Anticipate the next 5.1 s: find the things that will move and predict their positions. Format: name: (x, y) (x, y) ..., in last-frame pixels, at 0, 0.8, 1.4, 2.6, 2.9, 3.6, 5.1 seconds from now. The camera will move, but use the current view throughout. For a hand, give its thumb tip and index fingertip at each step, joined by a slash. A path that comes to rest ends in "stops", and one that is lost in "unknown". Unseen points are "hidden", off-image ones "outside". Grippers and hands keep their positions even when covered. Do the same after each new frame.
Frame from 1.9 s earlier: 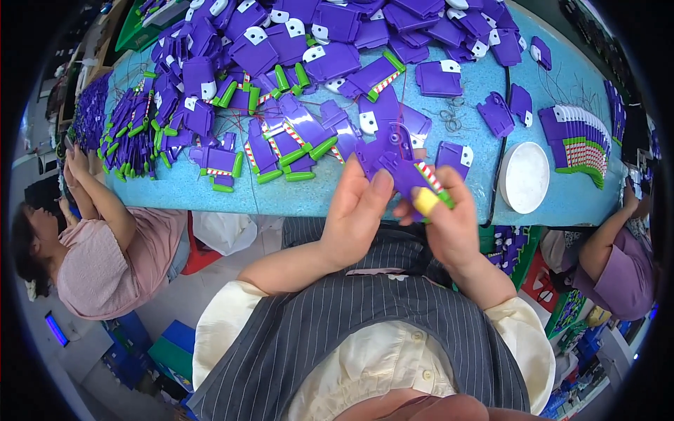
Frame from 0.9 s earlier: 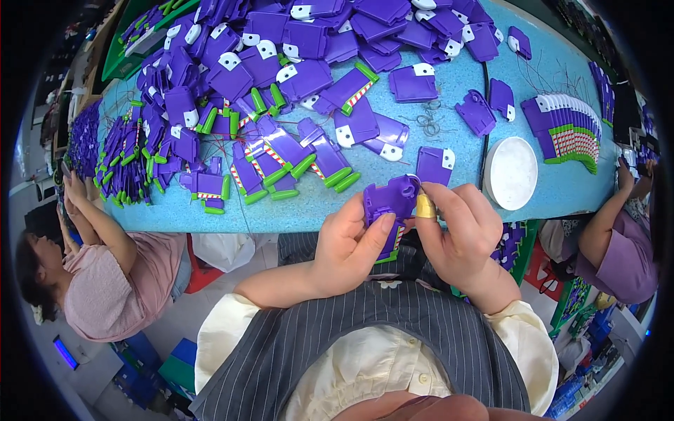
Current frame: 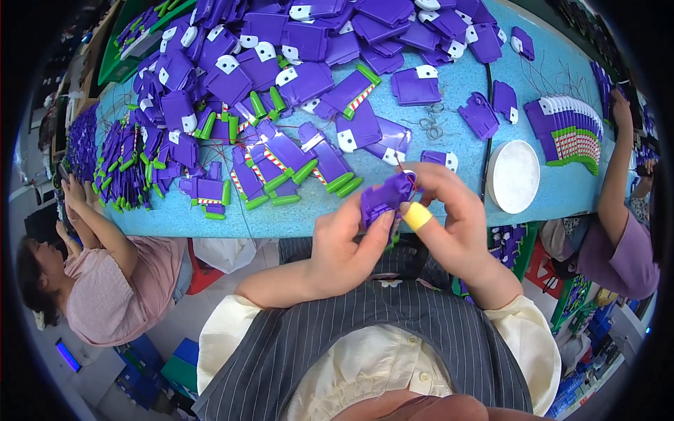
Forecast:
purple plastic housing half: (385, 198) (413, 235) (380, 200) (421, 203) (433, 204) (438, 261) (392, 227)
purple wing with green tip and striped edge: (391, 230) (395, 264) (400, 251) (444, 250) (435, 251) (429, 281) (392, 273)
purple cover with white corner: (438, 163) (438, 163) (438, 163) (438, 163) (438, 163) (438, 163) (444, 178)
small metal torsion spring: hidden hidden (473, 104) (535, 178) (475, 206) (461, 261) (406, 214)
left hand: (386, 214)/(388, 188) (402, 242)/(417, 228) (385, 222)/(396, 191) (418, 226)/(430, 198) (425, 229)/(439, 194) (423, 278)/(433, 268) (390, 253)/(401, 218)
right hand: (412, 207)/(411, 175) (458, 158)/(452, 147) (478, 114)/(480, 111) (542, 196)/(544, 193) (489, 216)/(489, 211) (472, 272)/(461, 254) (449, 194)/(460, 168)

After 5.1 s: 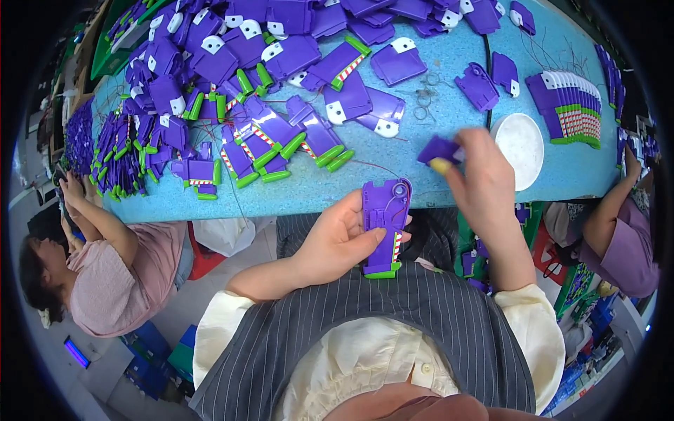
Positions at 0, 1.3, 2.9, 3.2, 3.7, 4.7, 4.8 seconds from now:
purple plastic housing half: (385, 204) (404, 221) hidden hidden hidden hidden hidden
purple wing with green tip and striped edge: (382, 253) (398, 256) (563, 120) (562, 122) stops
purple cover with white corner: (440, 153) (411, 215) (559, 80) (548, 94) stops
purple plastic housing half: (398, 63) (398, 63) (411, 56) (408, 56) (416, 175) (268, 145) (273, 149)
purple cover with white corner: (398, 61) (398, 61) (409, 55) (406, 54) (419, 175) (392, 137) (392, 137)
purple wing with green tip and striped edge: (316, 132) (316, 132) (316, 132) (316, 132) (316, 132) (331, 115) (337, 115)
left hand: (384, 232)/(395, 195) (403, 232)/(416, 212) (406, 94)/(406, 54) (393, 77)/(391, 45) (405, 210)/(417, 152) (258, 146)/(280, 140) (266, 148)/(285, 144)
right hand: (446, 170)/(457, 142) (427, 215)/(436, 198) (567, 89)/(571, 78) (548, 94)/(562, 75) (412, 206)/(426, 130) (349, 162)/(355, 132) (356, 158)/(361, 132)

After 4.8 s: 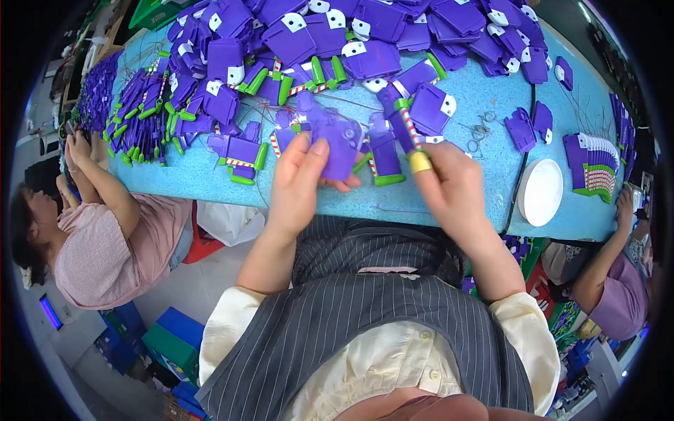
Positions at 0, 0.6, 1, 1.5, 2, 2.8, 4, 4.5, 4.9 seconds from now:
purple plastic housing half: (337, 144) (394, 134) (433, 196) (433, 187) (439, 191) (442, 200) (447, 227) (427, 177) (472, 167)
purple wing with green tip and striped edge: (402, 126) (410, 192) (414, 234) (443, 232) (444, 233) (448, 234) (437, 263) (440, 219) (475, 210)
left hand: (327, 141)/(344, 142) (387, 148)/(402, 127) (429, 213)/(436, 201) (430, 210)/(438, 174) (436, 213)/(446, 185) (437, 219)/(444, 192) (436, 245)/(448, 220) (429, 194)/(435, 166) (469, 184)/(477, 165)
right hand: (408, 171)/(416, 147) (450, 205)/(426, 191) (486, 164)/(475, 143) (459, 203)/(469, 177) (458, 207)/(469, 188) (463, 212)/(474, 198) (519, 156)/(517, 145) (493, 178)/(493, 165) (505, 200)/(503, 191)

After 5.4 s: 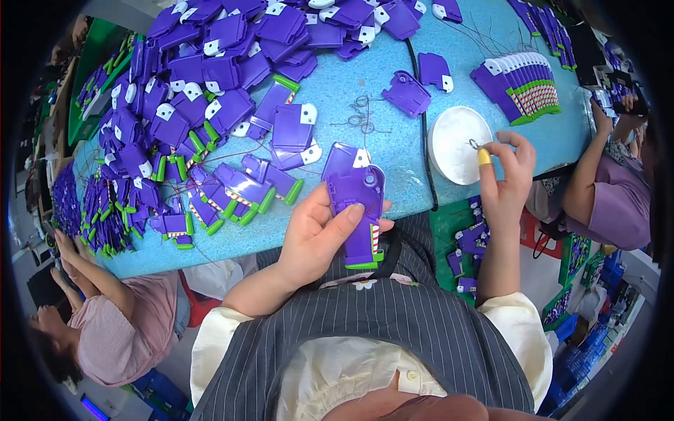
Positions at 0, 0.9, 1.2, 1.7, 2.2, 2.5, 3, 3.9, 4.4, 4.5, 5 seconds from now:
purple plastic housing half: (356, 193) (377, 232) (363, 260) (322, 227) (346, 239) (349, 235) (357, 240) (346, 204) hidden hidden hidden
purple cover with white corner: (345, 162) (345, 162) (345, 162) (365, 161) (350, 235) (351, 231) (361, 235) (348, 200) (500, 118) (515, 69) (480, 80)
purple wing with green tip and striped edge: (361, 242) (363, 269) (351, 287) (332, 275) (347, 283) (350, 277) (356, 273) (369, 221) (493, 160) (515, 107) (502, 107)
small metal torsion spring: (474, 144) (395, 226) (380, 258) (332, 211) hidden hidden hidden hidden hidden hidden hidden
purple plastic housing half: (294, 127) (294, 127) (294, 127) (294, 127) (294, 127) (294, 127) (294, 127) (294, 127) (294, 127) (293, 126) (370, 219)
purple cover with white corner: (294, 126) (294, 126) (294, 126) (294, 126) (294, 126) (294, 126) (294, 126) (294, 126) (294, 126) (294, 123) (369, 214)
left hand: (355, 209)/(364, 182) (366, 252)/(380, 224) (354, 280)/(374, 260) (320, 247)/(326, 211) (351, 269)/(357, 226) (352, 264)/(358, 222) (358, 257)/(358, 224) (344, 210)/(346, 195) (351, 182)/(321, 141) (318, 151)/(295, 119) (337, 208)/(366, 186)
right hand: (493, 161)/(497, 151) (413, 221)/(416, 204) (400, 259)/(401, 247) (373, 169)/(380, 146) (365, 233)/(352, 209) (362, 232)/(351, 206) (377, 232)/(381, 213) (375, 232)/(379, 225) (486, 144)/(498, 119) (522, 89)/(530, 75) (376, 226)/(379, 161)

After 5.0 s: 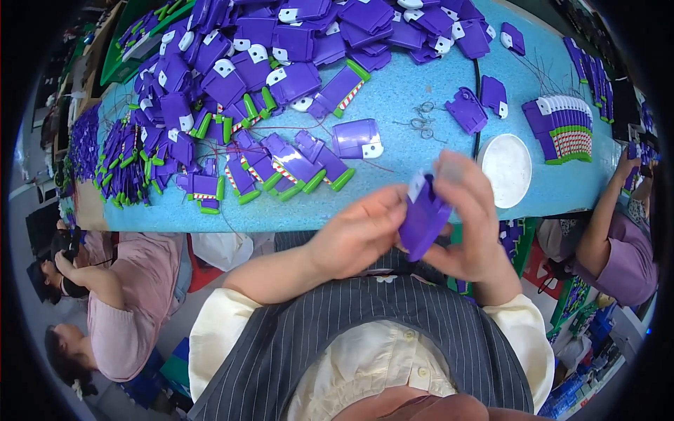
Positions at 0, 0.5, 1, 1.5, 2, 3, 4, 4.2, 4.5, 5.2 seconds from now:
purple plastic housing half: (425, 220) (389, 211) (232, 167) (310, 144) (379, 207) (376, 214) (369, 195) (367, 187) (379, 217) (357, 150)
purple cover with white corner: (422, 215) (403, 209) (415, 163) stops
purple wing with green tip and striped edge: (293, 162) (293, 162) (293, 162) (359, 195) (362, 245) (360, 238) (379, 233) (383, 232) (363, 257) (374, 202)
small metal torsion springs: (422, 121) (422, 121) (422, 121) (422, 121) (422, 121) (422, 121) (422, 121) (422, 121) (422, 121) (427, 141)
left hand: (395, 202)/(421, 188) (378, 240)/(390, 185) (235, 166)/(261, 156) (311, 158)/(339, 148) (376, 214)/(382, 199) (378, 228)/(377, 200) (374, 212)/(370, 188) (375, 207)/(376, 176) (377, 230)/(385, 213) (366, 168)/(369, 136)
right hand: (420, 228)/(447, 168) (390, 237)/(404, 184) (358, 200)/(353, 147) (393, 232)/(383, 199) (427, 119)/(408, 97) (412, 213)/(412, 188) (394, 207)/(386, 184) (401, 197)/(393, 178) (439, 155)/(432, 138) (468, 128)/(470, 119)

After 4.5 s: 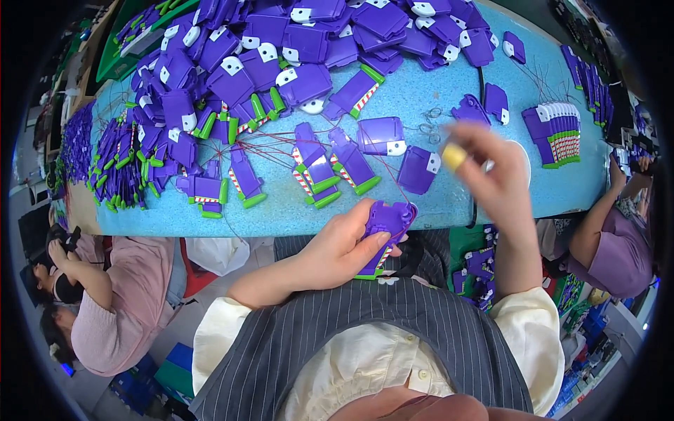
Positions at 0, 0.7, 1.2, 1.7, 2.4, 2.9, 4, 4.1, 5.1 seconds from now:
purple plastic housing half: (390, 220) (372, 152) (388, 146) (413, 171) (391, 137) (409, 154) (408, 160) (409, 160) (406, 182)
purple wing with green tip and striped edge: (374, 260) (387, 205) (395, 189) (402, 213) (385, 194) (390, 210) (407, 217) (408, 218) (411, 229)
small metal torsion springs: (431, 126) (436, 146) (440, 163) (446, 174) (447, 154) (435, 179) (438, 181) (439, 181) (444, 209)
left hand: (387, 233)/(393, 216) (379, 171)/(381, 140) (388, 164)/(391, 128) (410, 190)/(416, 161) (383, 137)/(403, 140) (395, 154)/(419, 158) (397, 164)/(418, 162) (398, 164)/(419, 162) (404, 201)/(413, 173)
right hand: (447, 159)/(440, 142) (474, 133)/(476, 124) (464, 164)/(456, 163) (460, 177)/(460, 171) (467, 178)/(454, 140) (447, 160)/(433, 159) (443, 188)/(448, 175) (443, 188)/(448, 177) (469, 214)/(470, 207)

